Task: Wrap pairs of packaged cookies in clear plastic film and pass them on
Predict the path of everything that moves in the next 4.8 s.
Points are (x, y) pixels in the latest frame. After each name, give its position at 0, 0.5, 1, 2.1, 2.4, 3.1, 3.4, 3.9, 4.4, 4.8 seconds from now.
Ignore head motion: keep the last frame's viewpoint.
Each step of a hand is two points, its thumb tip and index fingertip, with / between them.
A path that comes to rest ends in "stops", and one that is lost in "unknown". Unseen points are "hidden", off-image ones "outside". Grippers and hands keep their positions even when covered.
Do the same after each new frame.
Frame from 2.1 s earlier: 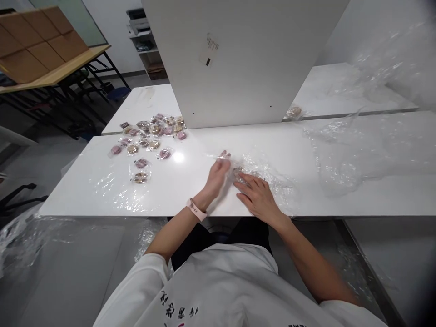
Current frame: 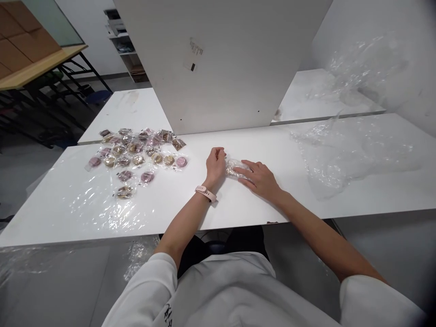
film-wrapped cookie pair: (236, 170) (314, 96) hidden hidden hidden hidden hidden hidden hidden hidden
clear plastic film sheet: (354, 153) (354, 153) (354, 153) (247, 182) (246, 181) (244, 176) (242, 177) (252, 176) (260, 172) (260, 167)
packaged pink cookie: (181, 162) (181, 162) (181, 162) (183, 163) hidden hidden hidden (261, 198) (259, 200) (260, 193)
packaged golden cookie: (169, 160) (169, 160) (169, 160) hidden hidden (171, 157) (170, 159) (251, 203) stops
left hand: (223, 153)/(225, 152) (223, 153)/(227, 152) (223, 155)/(227, 152) (190, 166)/(184, 156) (183, 167)/(189, 160) (179, 172)/(182, 160) (189, 167)/(190, 152) (241, 212)/(256, 190) (239, 201)/(238, 201) (251, 199)/(260, 189)
right hand: (240, 179)/(234, 171) (302, 104)/(307, 97) (290, 129)/(309, 116) (258, 194)/(254, 185) (254, 182)/(254, 176) (279, 167)/(278, 157) (280, 167)/(280, 158) (289, 180)/(285, 168) (262, 197)/(260, 201) (255, 178)/(253, 177)

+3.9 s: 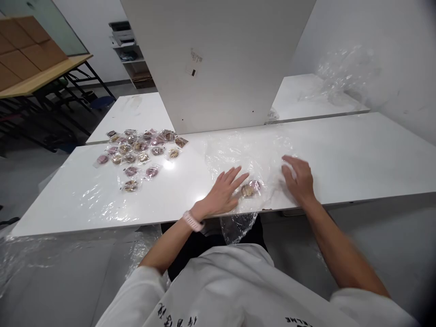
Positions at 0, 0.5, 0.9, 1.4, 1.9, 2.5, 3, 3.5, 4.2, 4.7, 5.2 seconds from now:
clear plastic film sheet: (249, 171) (255, 166) (256, 162) (257, 172) (258, 184) (257, 182) (254, 175) (265, 177) (234, 162) (241, 164) (232, 161)
packaged pink cookie: (256, 186) (254, 187) (255, 183) (250, 193) (247, 191) (244, 180) hidden hidden hidden hidden hidden
packaged golden cookie: (247, 191) (247, 190) (244, 191) (242, 192) (235, 190) (233, 180) (232, 172) hidden hidden hidden hidden
left hand: (239, 200)/(251, 179) (236, 189)/(235, 190) (247, 189)/(255, 179) (238, 189)/(234, 178) (228, 182)/(228, 179) (237, 179)/(235, 176) (222, 176)/(220, 173) (242, 184)/(252, 175) (234, 175)/(241, 170) (235, 158)/(231, 158) (218, 149)/(217, 146)
right hand: (281, 171)/(278, 161) (256, 186)/(256, 190) (251, 170)/(249, 170) (255, 187)/(254, 180) (252, 188)/(251, 184) (249, 180)/(246, 178) (244, 184)/(237, 176) (293, 183)/(286, 178) (238, 165)/(233, 159) (242, 158)/(245, 151) (234, 161)/(233, 154)

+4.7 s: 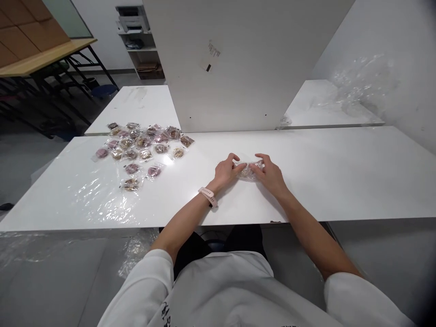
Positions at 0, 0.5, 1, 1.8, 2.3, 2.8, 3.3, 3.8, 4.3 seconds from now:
clear plastic film sheet: (249, 170) (238, 165) (296, 165) (291, 126) stops
packaged purple cookie: (155, 172) (155, 172) (155, 172) (155, 172) (155, 172) (176, 175) (260, 191) hidden hidden
packaged brown-and-gold cookie: (131, 184) (131, 184) (131, 184) (131, 184) (164, 188) (197, 192) (234, 196) hidden hidden
clear plastic film sheet: hidden hidden hidden hidden hidden hidden (350, 84) (350, 84) (365, 117)
left hand: (245, 164)/(239, 163) (226, 153)/(225, 149) (221, 153)/(222, 148) (222, 153)/(223, 149) (163, 172)/(149, 158) (184, 182)/(181, 169) (255, 208)/(266, 190) unknown
right hand: (252, 164)/(255, 157) (242, 166)/(241, 158) (298, 153)/(299, 159) (276, 128)/(292, 115) (263, 172)/(260, 165) (284, 170)/(281, 161) (331, 116)/(350, 104) unknown

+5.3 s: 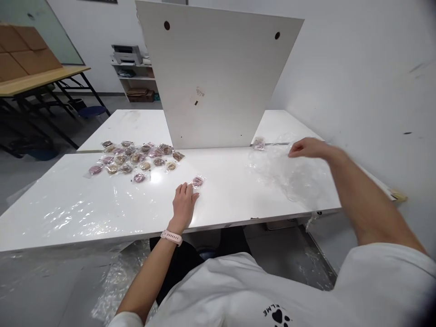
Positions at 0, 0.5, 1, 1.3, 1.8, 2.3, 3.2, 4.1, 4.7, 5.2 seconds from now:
packaged purple cookie: (198, 182) (198, 182) (198, 182) (198, 182) (198, 182) (198, 180) (217, 184) (208, 205) (205, 200) (201, 193)
packaged brown-and-gold cookie: hidden hidden (152, 178) (174, 187) (201, 196) (220, 203) (218, 203) (218, 203) (210, 189) (210, 190)
clear plastic film sheet: (293, 168) (239, 125) (216, 186) (212, 196) (231, 196) (222, 197) (222, 196) (220, 188) (218, 185) (215, 178)
left hand: (196, 192)/(192, 184) (184, 189)/(185, 180) (154, 179)/(154, 168) (172, 181)/(176, 178) (219, 205)/(227, 197) (197, 178)/(197, 172) (217, 181)/(217, 176) (193, 212)/(204, 198) (195, 203)/(195, 205) (190, 171)/(196, 167)
right hand: (285, 150)/(293, 154) (253, 152)/(258, 154) (232, 202)/(235, 187) (221, 198)/(216, 195) (265, 212)/(262, 218) (220, 209)/(216, 192) (218, 195)/(215, 184) (213, 191)/(206, 178) (221, 195)/(222, 201) (216, 175)/(213, 168)

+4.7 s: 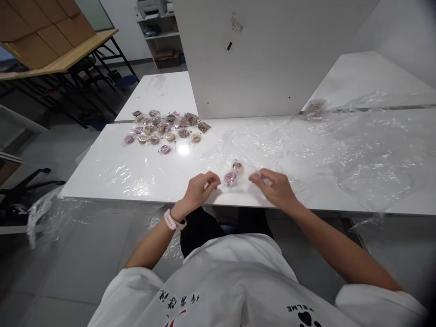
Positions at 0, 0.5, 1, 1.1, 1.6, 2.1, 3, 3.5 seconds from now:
packaged purple cookie: (230, 179) (227, 171) (225, 182) (226, 181) (228, 171) (229, 162) hidden hidden
packaged brown-and-gold cookie: (237, 167) (237, 167) hidden hidden hidden (242, 162) (247, 163) hidden
clear plastic film sheet: (249, 163) (245, 155) (250, 165) (248, 167) (249, 164) (246, 160) (264, 165) (233, 157)
left hand: (219, 181)/(219, 183) (216, 145)/(223, 141) (224, 185)/(229, 176) (225, 181)/(227, 177) (230, 183)/(231, 171) (222, 155)/(218, 147) (235, 166)/(241, 163) (238, 166)/(244, 162)
right hand: (251, 176)/(251, 183) (247, 151)/(243, 142) (241, 181)/(230, 174) (243, 180)/(234, 179) (243, 184)/(237, 172) (246, 157)/(245, 158) (288, 175)/(294, 179) (235, 147)/(234, 155)

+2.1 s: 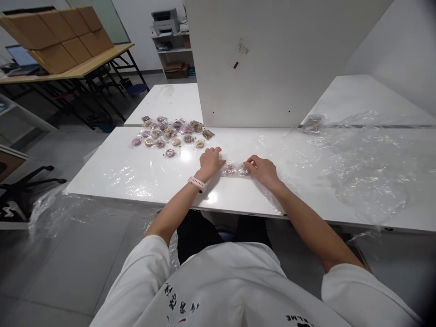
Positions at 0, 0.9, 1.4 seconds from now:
clear plastic film sheet: (247, 167) (264, 174) (235, 164)
left hand: (224, 161)/(220, 154) (236, 173)/(242, 170) (239, 173)/(244, 169)
right hand: (247, 164)/(246, 166) (287, 184)/(293, 188) (237, 154)/(236, 161)

